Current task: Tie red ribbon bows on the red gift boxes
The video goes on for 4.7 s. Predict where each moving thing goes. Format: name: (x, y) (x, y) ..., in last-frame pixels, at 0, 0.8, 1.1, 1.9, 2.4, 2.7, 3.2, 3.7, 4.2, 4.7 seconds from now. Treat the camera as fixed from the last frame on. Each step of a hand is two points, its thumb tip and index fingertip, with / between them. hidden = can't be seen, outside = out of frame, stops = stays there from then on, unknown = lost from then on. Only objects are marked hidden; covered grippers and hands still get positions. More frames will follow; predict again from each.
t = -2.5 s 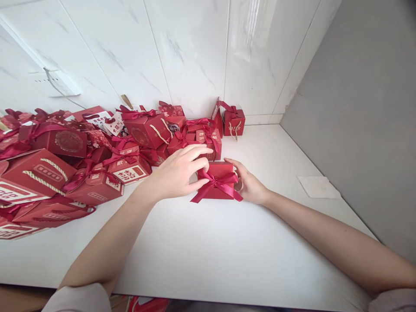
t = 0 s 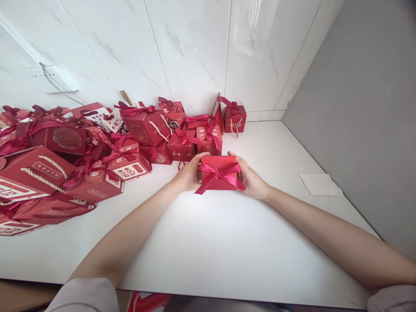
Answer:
red gift box with round gold emblem and gold rope handles: (219, 173) (219, 167) (220, 163) (222, 163) (222, 163) (215, 161) (230, 171) (226, 168) (223, 167) (222, 158)
left hand: (210, 186)/(209, 153) (212, 185)/(208, 151) (212, 170)/(214, 159) (208, 172)/(214, 161) (208, 172)/(213, 160) (199, 163)/(213, 169) (208, 166)/(216, 159) (216, 175)/(216, 155) (209, 171)/(218, 158) (200, 158)/(228, 170)
right hand: (227, 189)/(228, 154) (227, 188)/(226, 158) (232, 176)/(225, 160) (233, 175)/(227, 161) (233, 176)/(226, 161) (238, 170)/(226, 160) (239, 171)/(227, 165) (238, 170)/(229, 155) (236, 172)/(231, 150) (235, 177)/(240, 146)

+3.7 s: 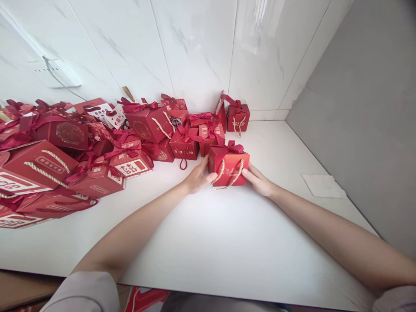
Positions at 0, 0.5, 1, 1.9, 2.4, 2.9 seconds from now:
red gift box with round gold emblem and gold rope handles: (228, 166) (225, 166) (224, 156) (229, 160) (216, 175) (204, 176)
left hand: (217, 174)/(218, 153) (210, 169)/(220, 157) (202, 156)/(229, 169) (207, 163)/(220, 165) unknown
right hand: (240, 169)/(231, 153) (238, 171)/(233, 149) (237, 176)/(243, 145) (238, 183)/(233, 163) (229, 198)/(214, 199) (227, 204)/(216, 200)

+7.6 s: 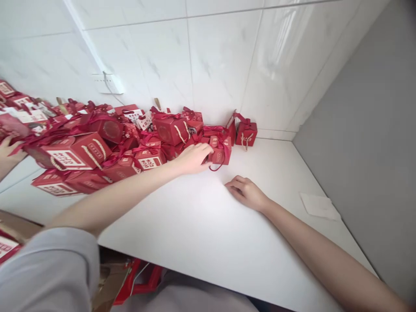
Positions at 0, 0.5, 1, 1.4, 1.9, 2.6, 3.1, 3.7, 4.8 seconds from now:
red gift box with gold characters and red cord handles: (220, 151) (225, 154) (223, 188) (224, 192) (224, 191) (225, 187) (225, 188) (221, 188) (223, 195)
left hand: (210, 162)/(212, 154) (229, 164)/(228, 142) (219, 175)/(224, 170) (210, 181)/(213, 174) (213, 183)/(208, 185) (213, 185)/(207, 184) (215, 185)/(212, 185) (222, 174)/(220, 183) (218, 195)/(213, 186)
right hand: (231, 188)/(225, 187) (250, 163)/(247, 158) (254, 162)/(246, 162) (246, 165)/(242, 167) (213, 228)/(210, 229) (218, 209)/(212, 196) (217, 211)/(215, 200) (229, 208)/(226, 207) (237, 188)/(247, 195)

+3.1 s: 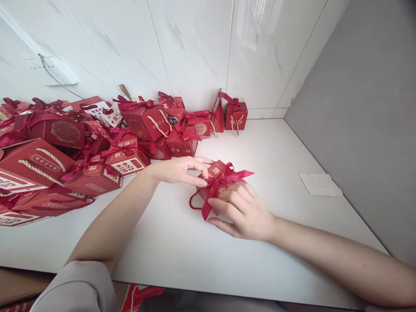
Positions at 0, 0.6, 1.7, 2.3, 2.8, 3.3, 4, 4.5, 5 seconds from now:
red gift box with gold characters and red cord handles: (220, 185) (215, 188) (219, 195) (217, 196) (218, 197) (219, 197) (220, 198) (224, 202) (225, 202)
left hand: (208, 186)/(203, 186) (214, 171)/(213, 181) (212, 198)/(206, 187) (203, 170)/(198, 170) (202, 212)/(198, 226) (198, 212)/(185, 219) (203, 212)/(192, 220) (200, 218)/(182, 220) (206, 219)/(201, 230)
right hand: (214, 216)/(210, 204) (228, 211)/(223, 213) (234, 187)/(246, 193) (231, 178)/(223, 185) (231, 180)/(232, 190) (230, 178)/(233, 191) (229, 181)/(238, 199) (226, 181)/(234, 199) (230, 182)/(245, 194)

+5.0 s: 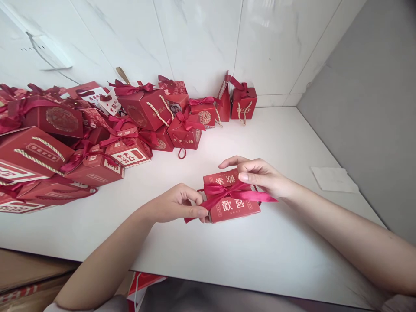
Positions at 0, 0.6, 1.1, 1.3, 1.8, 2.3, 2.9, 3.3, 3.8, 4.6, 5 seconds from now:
red gift box with gold characters and red cord handles: (231, 196) (233, 196) (232, 196) (232, 194) (233, 193) (234, 196) (231, 193) (231, 195) (225, 194) (222, 190) (215, 193)
left hand: (210, 214)/(204, 224) (210, 219)/(210, 227) (214, 207)/(213, 226) (214, 207)/(214, 226) (205, 185)/(198, 188) (216, 193)/(212, 192) (214, 184)/(205, 191) (217, 186)/(208, 197) (208, 180)/(205, 194) (204, 177)/(202, 191) (198, 174)/(191, 188)
right hand: (237, 176)/(252, 188) (239, 174)/(246, 189) (233, 178)/(249, 186) (232, 176)/(248, 184) (246, 152)/(240, 168) (236, 183)/(247, 188) (238, 182)/(249, 191) (238, 177)/(252, 193) (235, 182)/(250, 193) (235, 170)/(241, 176) (238, 204)/(249, 217)

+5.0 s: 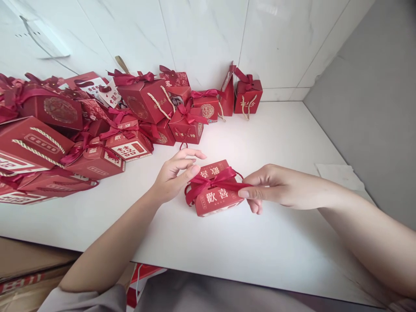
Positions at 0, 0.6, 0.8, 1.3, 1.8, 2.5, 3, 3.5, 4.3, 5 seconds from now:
red gift box with gold characters and red cord handles: (216, 188) (210, 188) (211, 188) (212, 188) (211, 187) (210, 186) (226, 184) (229, 185) (228, 187) (226, 180)
left hand: (199, 168)/(192, 183) (203, 172)/(187, 182) (204, 170)/(189, 183) (203, 170)/(189, 183) (205, 181)/(190, 181) (198, 165)/(187, 180) (200, 168)/(209, 181) (207, 179)/(205, 185) (208, 176)/(204, 186) (198, 159)/(194, 176)
right hand: (240, 200)/(251, 212) (237, 201)/(254, 208) (235, 192)/(253, 204) (237, 201)/(254, 210) (239, 193)/(258, 201) (237, 210)/(245, 224) (257, 184)/(260, 196) (250, 157)/(238, 162) (238, 175)/(241, 188) (240, 163)/(232, 171)

